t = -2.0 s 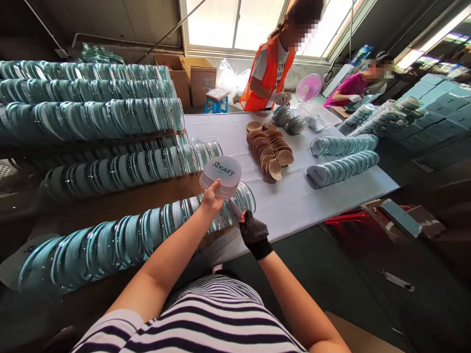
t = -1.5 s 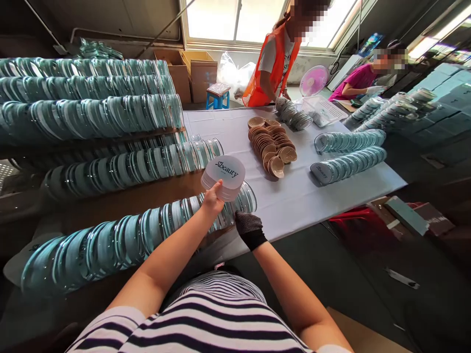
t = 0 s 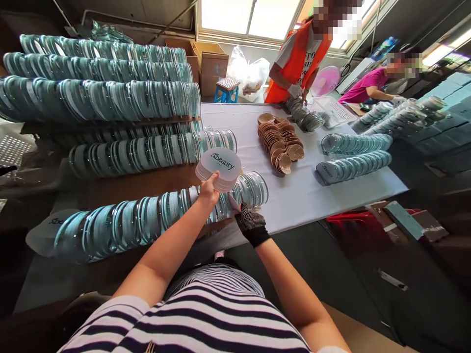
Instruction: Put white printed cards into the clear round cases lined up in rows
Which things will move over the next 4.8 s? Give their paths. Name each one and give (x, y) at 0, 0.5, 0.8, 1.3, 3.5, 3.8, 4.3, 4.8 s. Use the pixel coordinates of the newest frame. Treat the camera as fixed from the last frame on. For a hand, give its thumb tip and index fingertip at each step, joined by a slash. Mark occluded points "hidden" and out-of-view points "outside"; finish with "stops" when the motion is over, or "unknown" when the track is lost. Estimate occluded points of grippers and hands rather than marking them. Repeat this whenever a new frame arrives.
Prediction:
stack of white printed cards: (219, 167) (220, 170) (218, 169) (217, 174) (205, 175) (192, 182) (192, 172) (185, 171)
white printed card: hidden hidden hidden hidden hidden (207, 178) (234, 186) (207, 220)
left hand: (218, 173)/(212, 166) (219, 174)/(212, 167) (216, 174)/(209, 167) (221, 180)/(212, 171) (204, 182)/(198, 174) (201, 190)/(199, 183) (190, 177)/(186, 170) (181, 176)/(177, 170)
right hand: (239, 216)/(241, 212) (238, 210)/(236, 211) (231, 210)/(229, 209) (245, 177)/(246, 168) (234, 185)/(234, 180) (213, 191)/(218, 174) (233, 204)/(235, 202) (211, 233)/(212, 227)

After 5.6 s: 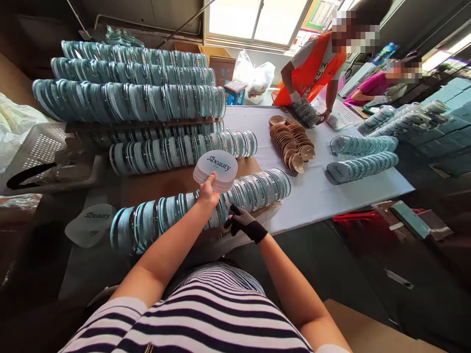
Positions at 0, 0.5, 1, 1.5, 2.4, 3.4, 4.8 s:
stack of white printed cards: (216, 170) (214, 176) (199, 173) (197, 173) (201, 174) (181, 173) (178, 175)
white printed card: hidden (229, 175) (234, 230) (218, 213) hidden hidden hidden
left hand: (214, 173)/(209, 167) (221, 180)/(213, 174) (198, 176)/(191, 171) (196, 176)/(191, 172) (200, 178)/(193, 172) (179, 178)/(173, 172) (177, 178)/(169, 173)
right hand: (229, 211)/(229, 212) (243, 177)/(246, 165) (242, 234)/(240, 223) (221, 221)/(225, 221) (231, 178)/(231, 170) (198, 225)/(208, 221) (196, 224)/(195, 227)

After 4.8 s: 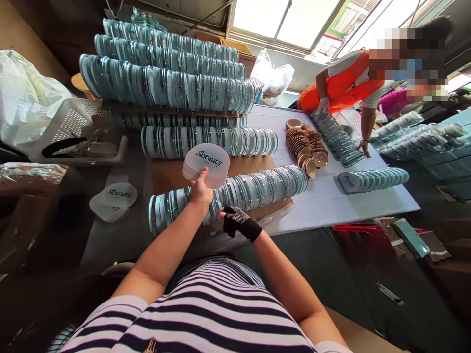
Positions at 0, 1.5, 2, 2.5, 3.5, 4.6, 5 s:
stack of white printed cards: (207, 164) (190, 166) (188, 169) (189, 168) (147, 190) (156, 175) (157, 176)
white printed card: hidden hidden hidden hidden (236, 196) (193, 209) hidden
left hand: (207, 166)/(198, 161) (187, 168)/(181, 163) (185, 170)/(184, 166) (185, 170)/(182, 166) (145, 195)/(138, 186) (151, 176)/(150, 172) (152, 177)/(152, 171)
right hand: (220, 212)/(217, 216) (211, 223)/(215, 217) (212, 214)/(212, 213) (206, 216)/(201, 219) (241, 218)/(239, 209) (196, 226)/(196, 226) (194, 217)/(196, 217)

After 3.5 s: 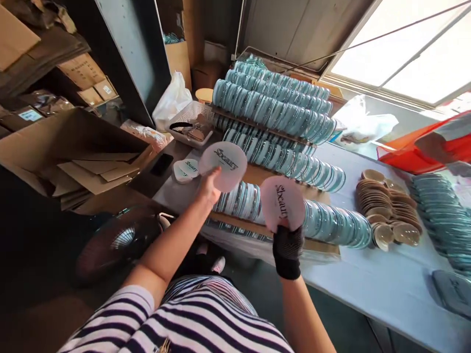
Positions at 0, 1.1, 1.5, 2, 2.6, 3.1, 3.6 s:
stack of white printed cards: (223, 165) (217, 155) (217, 157) (218, 157) (205, 163) (198, 145) (184, 161)
white printed card: (283, 204) (238, 199) hidden hidden hidden hidden hidden
white printed card: hidden hidden hidden hidden (236, 172) (224, 226) (231, 232)
left hand: (222, 166)/(218, 160) (224, 160)/(223, 157) (224, 160)/(224, 158) (226, 162)/(223, 158) (229, 175)/(225, 170) (204, 150)/(203, 148) (188, 167)/(179, 164)
right hand: (281, 222)/(279, 218) (235, 212)/(234, 213) (236, 205)/(236, 207) (231, 205)/(229, 204) (238, 185)/(239, 184) (226, 236)/(230, 228) (234, 240)/(234, 236)

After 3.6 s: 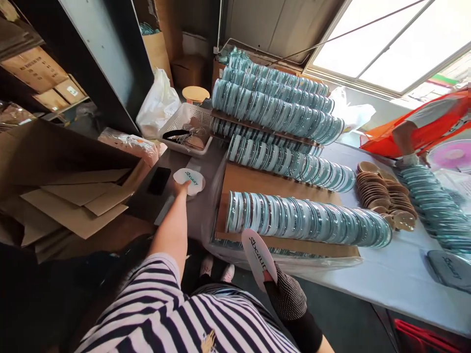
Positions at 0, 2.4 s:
stack of white printed cards: (189, 179) (201, 191)
row of clear round cases: (304, 219) (324, 231)
left hand: (190, 182)/(179, 180) (236, 211)/(243, 195)
right hand: (266, 270)/(261, 261) (239, 222)/(235, 238)

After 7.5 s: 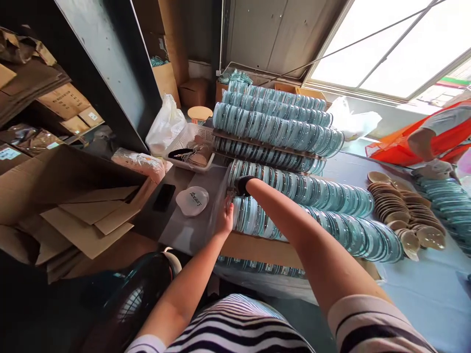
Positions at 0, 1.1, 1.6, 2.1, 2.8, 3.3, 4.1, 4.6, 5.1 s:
right hand: (237, 195)/(238, 192) (248, 217)/(247, 216) unknown

